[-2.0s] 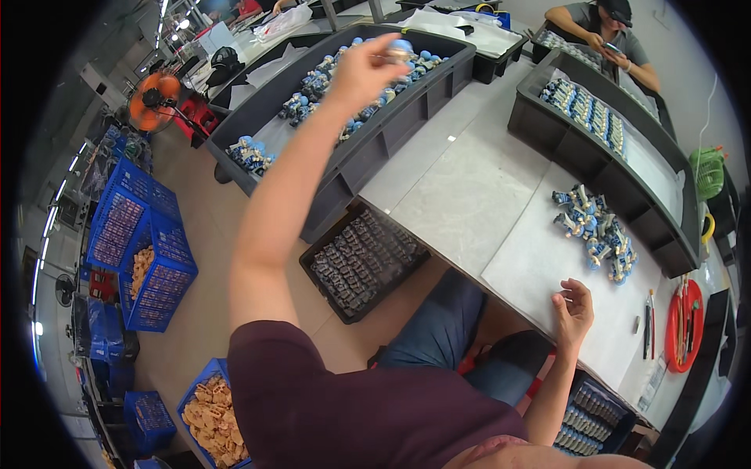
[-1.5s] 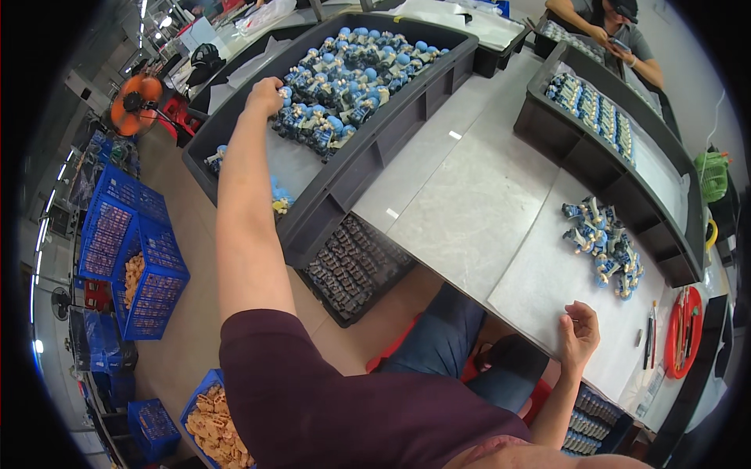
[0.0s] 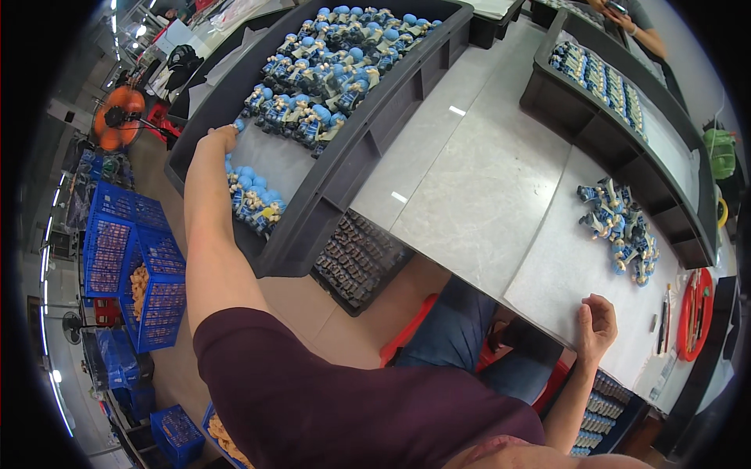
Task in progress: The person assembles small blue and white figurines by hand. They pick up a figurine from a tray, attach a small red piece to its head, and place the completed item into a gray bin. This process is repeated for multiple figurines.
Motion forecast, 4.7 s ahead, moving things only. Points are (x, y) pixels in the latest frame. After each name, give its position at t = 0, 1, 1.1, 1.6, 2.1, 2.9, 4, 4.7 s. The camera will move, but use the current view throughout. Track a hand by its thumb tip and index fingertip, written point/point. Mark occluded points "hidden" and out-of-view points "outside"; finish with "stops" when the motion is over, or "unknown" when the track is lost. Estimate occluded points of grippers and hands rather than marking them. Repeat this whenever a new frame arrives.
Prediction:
blue-haired figurine: (238, 127) (257, 139) stops
blue-haired figurine: hidden hidden hidden hidden hidden hidden (602, 282) (583, 287)
right hand: (584, 306)/(592, 296) (581, 304)/(587, 294) (581, 302)/(587, 292) (581, 304)/(586, 293) (579, 306)/(584, 294) (583, 306)/(583, 299) (596, 295)/(601, 287) (572, 307)/(587, 285)

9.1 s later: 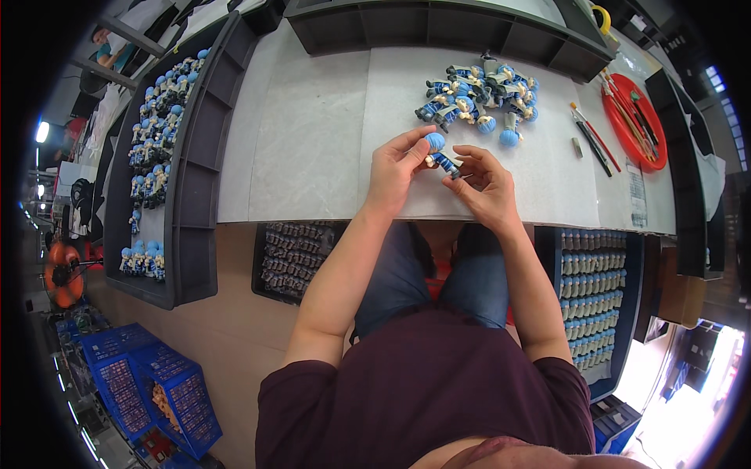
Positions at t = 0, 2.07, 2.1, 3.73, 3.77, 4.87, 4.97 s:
blue-haired figurine: (441, 156) (597, 292) (599, 309) hidden hidden hidden hidden
blue-haired figurine: (454, 111) hidden hidden (460, 109) (456, 114) (449, 162) (449, 163)
left hand: (424, 140)/(433, 129) (400, 134)/(405, 128) (396, 134)/(401, 128) (443, 157)/(448, 150) (439, 153)/(444, 145) (437, 148)/(444, 138) (436, 148)/(444, 138)
right hand: (447, 180)/(455, 150) (584, 295)/(602, 284) (591, 310)/(608, 303) (471, 119)/(461, 105) (472, 120)/(462, 108) (446, 189)/(463, 151) (445, 190)/(464, 151)

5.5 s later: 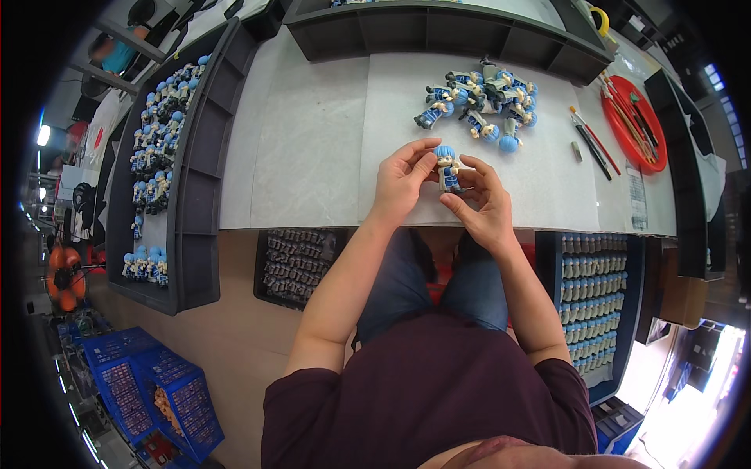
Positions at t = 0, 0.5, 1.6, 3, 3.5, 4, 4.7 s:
left hand: (433, 154)/(440, 140) (435, 153)/(441, 141) (436, 154)/(443, 144) (428, 155)/(438, 135) (436, 164)/(440, 138) (435, 167)/(440, 139) (434, 173)/(443, 144)
right hand: (443, 197)/(462, 158) (445, 195)/(462, 157) (441, 202)/(462, 158) (451, 189)/(467, 154) (457, 188)/(473, 153) (466, 185)/(473, 154) (449, 188)/(465, 156)

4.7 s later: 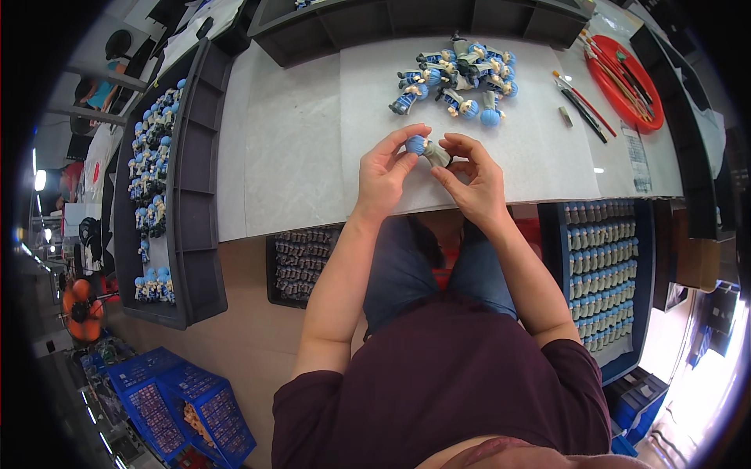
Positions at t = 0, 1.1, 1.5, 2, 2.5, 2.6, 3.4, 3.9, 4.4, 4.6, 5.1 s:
blue-haired figurine: (429, 150) (576, 368) (570, 366) hidden hidden hidden hidden hidden hidden hidden hidden
blue-haired figurine: (460, 104) (460, 104) (460, 104) (460, 104) (465, 108) (459, 117) (428, 141) stops
left hand: (419, 156)/(424, 126) (385, 131)/(390, 122) (386, 133)/(389, 124) (418, 150)/(423, 139) (427, 148)/(431, 136) (425, 145)/(426, 129) (414, 136)/(418, 118) (413, 135)/(418, 121) (416, 136)/(418, 126) (412, 135)/(418, 124) (409, 131)/(420, 124)
right hand: (437, 169)/(449, 135) (573, 374)/(582, 368) (568, 368)/(574, 363) (605, 237)/(612, 225) (467, 120)/(470, 94) (466, 134)/(466, 106) (436, 164)/(440, 129) (441, 162)/(442, 128) (441, 163)/(438, 132) (437, 166)/(438, 130) (433, 171)/(439, 132)

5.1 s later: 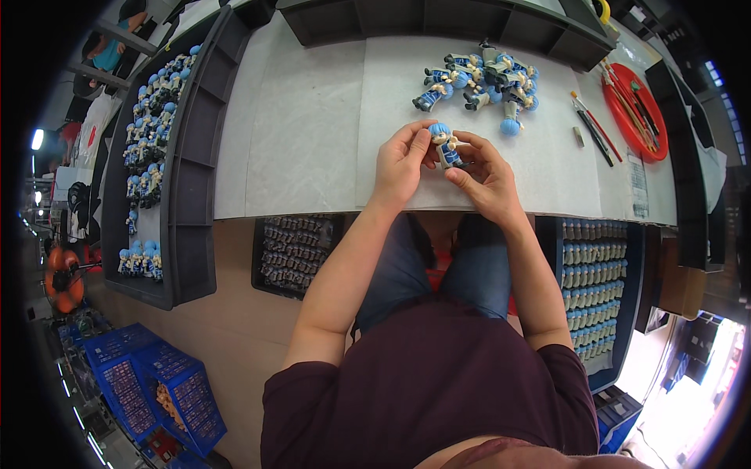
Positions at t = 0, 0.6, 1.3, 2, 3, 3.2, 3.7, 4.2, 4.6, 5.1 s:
blue-haired figurine: (446, 145) (441, 148) (443, 140) (450, 143) (450, 142) (450, 144) (445, 146) (598, 354) (558, 374) hidden
left hand: (428, 130)/(439, 124) (425, 127)/(434, 123) (431, 134)/(431, 117) (436, 144)/(437, 121) (438, 142)/(438, 123) (438, 146)/(440, 124) (428, 150)/(429, 128) (408, 130)/(413, 119) (407, 129)/(410, 119) (413, 142)/(417, 130)
right hand: (447, 173)/(456, 135) (449, 173)/(460, 133) (454, 168)/(469, 127) (458, 162)/(470, 127) (456, 165)/(470, 127) (455, 166)/(469, 129) (464, 164)/(471, 139) (592, 357)/(600, 357) (557, 380)/(564, 376) (567, 378)/(574, 371)

